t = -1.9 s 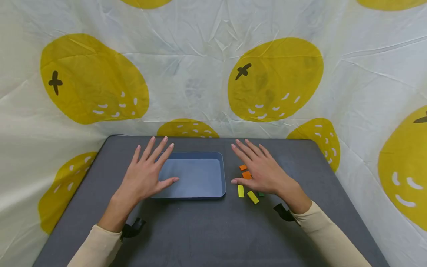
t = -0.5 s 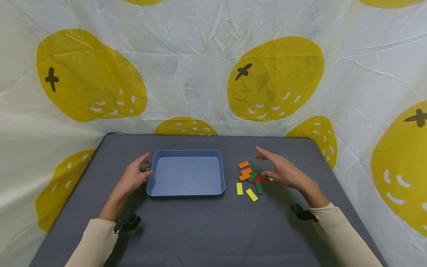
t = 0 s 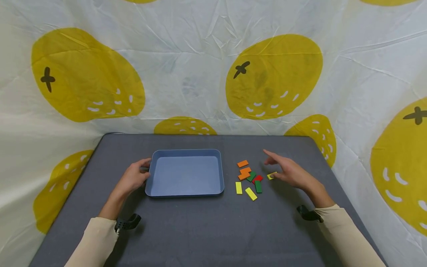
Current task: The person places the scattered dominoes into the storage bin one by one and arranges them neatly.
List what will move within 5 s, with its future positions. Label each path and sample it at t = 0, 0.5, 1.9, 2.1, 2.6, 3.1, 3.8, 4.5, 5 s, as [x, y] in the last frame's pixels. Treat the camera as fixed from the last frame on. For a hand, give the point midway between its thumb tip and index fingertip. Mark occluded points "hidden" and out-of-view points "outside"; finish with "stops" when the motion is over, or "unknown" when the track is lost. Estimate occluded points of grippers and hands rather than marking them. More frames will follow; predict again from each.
yellow domino: [272, 176] [273, 175] [271, 174] [271, 174] [270, 173] [267, 171] [256, 166] [243, 163] [236, 162]
right hand: [273, 165] [276, 172] [276, 176] [276, 176] [275, 175] [272, 173] [261, 168] [248, 166] [240, 165]

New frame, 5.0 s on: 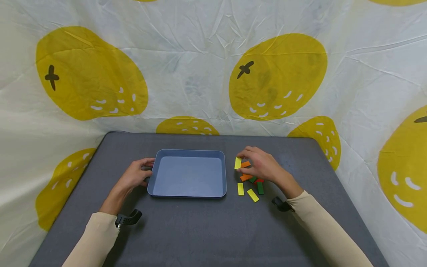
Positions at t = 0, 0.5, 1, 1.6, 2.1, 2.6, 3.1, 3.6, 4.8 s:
yellow domino: [238, 163] [229, 162] [220, 162] [206, 164] [194, 164] [184, 164] [174, 168] [167, 170] [163, 173]
right hand: [242, 167] [234, 165] [224, 165] [210, 167] [197, 167] [187, 167] [177, 170] [169, 172] [173, 165]

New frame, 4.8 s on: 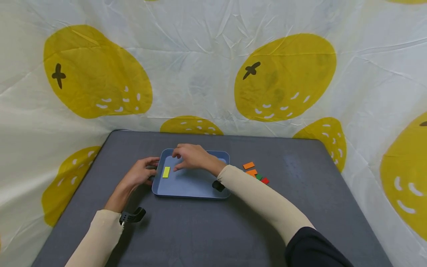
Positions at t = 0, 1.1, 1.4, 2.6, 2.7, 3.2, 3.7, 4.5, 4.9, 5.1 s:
right hand: [176, 165] [213, 167] [224, 170] [248, 185] [248, 187] [250, 192] stops

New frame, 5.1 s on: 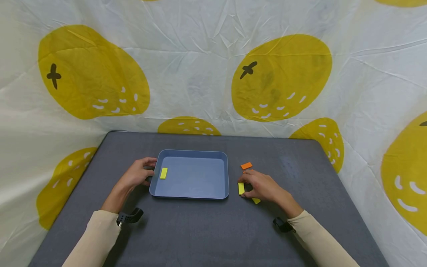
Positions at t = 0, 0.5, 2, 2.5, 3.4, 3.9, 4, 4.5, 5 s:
yellow domino: [242, 188] [239, 185] [226, 174] [218, 170] [197, 169] [186, 170] [185, 171] [177, 171] [173, 172]
right hand: [244, 191] [243, 188] [230, 176] [221, 173] [200, 171] [189, 172] [187, 173] [179, 173] [176, 174]

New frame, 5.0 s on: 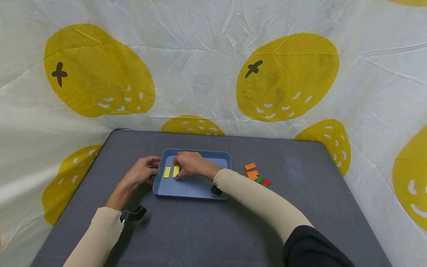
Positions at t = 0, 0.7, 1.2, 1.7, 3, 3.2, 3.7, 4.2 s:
right hand: [179, 173] [176, 174] [174, 175] [177, 168] [208, 168] [213, 168] [227, 171] [241, 181]

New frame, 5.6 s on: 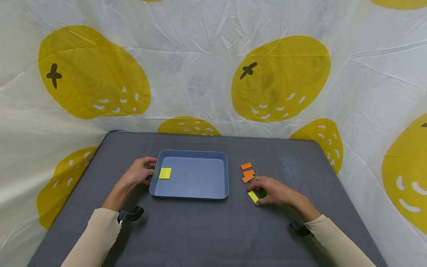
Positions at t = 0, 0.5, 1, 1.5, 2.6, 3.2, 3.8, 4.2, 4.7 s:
yellow domino: [254, 197] [254, 198] [253, 198] [252, 198] [247, 191] [240, 184] [235, 178] [229, 174] [221, 170]
right hand: [257, 199] [257, 200] [256, 201] [256, 200] [250, 193] [244, 186] [238, 181] [233, 177] [225, 173]

